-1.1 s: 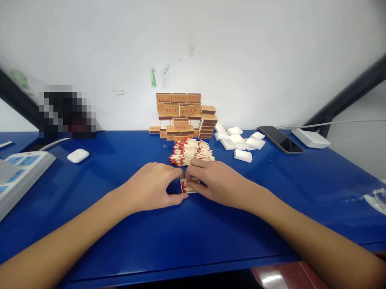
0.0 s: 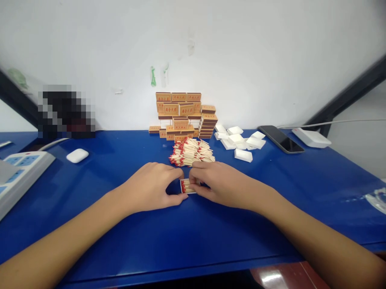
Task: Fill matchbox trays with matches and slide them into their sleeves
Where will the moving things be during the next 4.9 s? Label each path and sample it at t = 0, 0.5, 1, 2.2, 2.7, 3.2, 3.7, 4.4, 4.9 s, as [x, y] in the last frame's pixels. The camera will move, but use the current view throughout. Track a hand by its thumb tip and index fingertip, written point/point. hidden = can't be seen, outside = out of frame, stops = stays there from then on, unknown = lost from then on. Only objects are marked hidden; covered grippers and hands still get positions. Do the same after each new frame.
small bunch of red-tipped matches: hidden hidden hidden hidden hidden hidden [191, 164] [195, 165] [191, 182]
right hand: [193, 185]/[196, 189] [196, 179]/[196, 184] [197, 179]/[196, 185] [206, 167]/[205, 170] [203, 169]/[206, 172] [200, 163]/[199, 164] [191, 166]/[194, 164] [197, 165]/[202, 168] [201, 181]/[204, 183]

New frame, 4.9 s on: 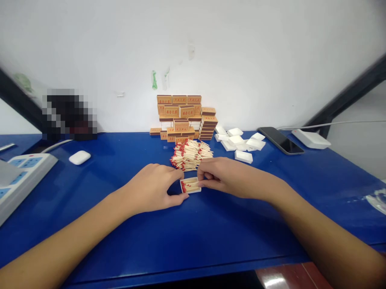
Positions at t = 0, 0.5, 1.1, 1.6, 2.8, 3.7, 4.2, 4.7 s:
right hand: [202, 183]/[205, 185] [202, 186]/[203, 189] [197, 186]/[200, 189] [193, 186]/[198, 190] [197, 185]/[198, 188] [196, 184]/[198, 188] [193, 170]/[196, 168] [200, 173]/[206, 174]

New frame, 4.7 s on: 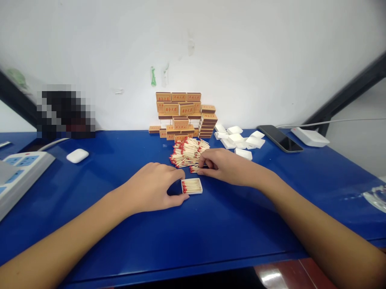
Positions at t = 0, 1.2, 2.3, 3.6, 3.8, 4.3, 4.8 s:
small bunch of red-tipped matches: [196, 170] [194, 177] [191, 183] [191, 183] [190, 183] hidden hidden
right hand: [199, 171]/[205, 172] [199, 177]/[205, 178] [199, 182]/[201, 185] [197, 180]/[200, 186] [195, 181]/[199, 185] [207, 173]/[209, 173] [203, 173]/[207, 175]

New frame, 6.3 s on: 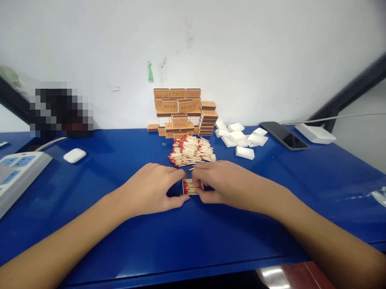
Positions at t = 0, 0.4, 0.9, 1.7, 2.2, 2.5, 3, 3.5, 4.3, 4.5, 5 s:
red-tipped wooden match: hidden hidden hidden [200, 171] [191, 187] stops
right hand: [203, 193]/[204, 193] [203, 193]/[204, 195] [197, 183]/[200, 186] [208, 175]/[211, 176] [194, 189]/[201, 193] [195, 186]/[203, 191] [196, 185]/[203, 189] [195, 185]/[203, 189] [194, 184]/[198, 190] [196, 184]/[197, 192] [199, 183]/[201, 190]

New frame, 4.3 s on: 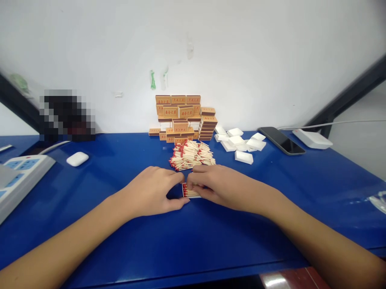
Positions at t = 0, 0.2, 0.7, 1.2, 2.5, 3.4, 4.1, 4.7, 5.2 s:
white matchbox tray: [192, 190] [193, 190] [192, 190] [193, 189] [192, 188] [188, 181] [191, 187] stops
red-tipped wooden match: [193, 173] [193, 173] [193, 173] [193, 173] [193, 184] hidden hidden hidden hidden
few red-tipped matches: hidden hidden hidden hidden hidden hidden [203, 174] [197, 171] [194, 173]
left hand: [186, 197]/[177, 190] [187, 197]/[177, 190] [186, 197]/[177, 190] [186, 197]/[180, 189] [185, 196]/[178, 189] [183, 189]/[176, 182] [185, 195]/[179, 187] stops
right hand: [195, 188]/[198, 194] [197, 188]/[197, 196] [200, 187]/[202, 194] [204, 171]/[202, 175] [199, 182]/[200, 186] [200, 189]/[201, 179] [206, 171]/[207, 175] [201, 169]/[202, 172] [196, 170]/[197, 171]

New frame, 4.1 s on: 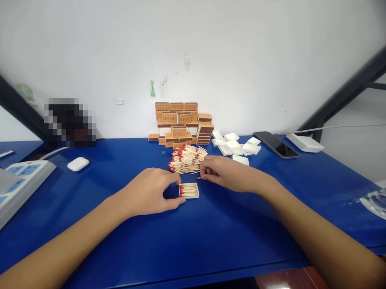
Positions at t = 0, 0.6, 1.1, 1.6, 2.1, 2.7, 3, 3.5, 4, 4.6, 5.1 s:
few red-tipped matches: [201, 178] [195, 175] [192, 177] [195, 180] [199, 178] [196, 176] [198, 179] [190, 189] [189, 189] hidden hidden
red-tipped wooden match: hidden hidden hidden [189, 176] [189, 176] [189, 176] [189, 176] [189, 176] [189, 176] [188, 176] [187, 185]
right hand: [204, 175]/[205, 179] [198, 173]/[200, 176] [194, 174]/[195, 175] [197, 178]/[201, 181] [200, 178]/[205, 181] [196, 175]/[201, 180] [201, 180]/[206, 182] [198, 190]/[201, 192] [194, 191]/[196, 195] [195, 174]/[197, 177] [194, 187]/[197, 191]

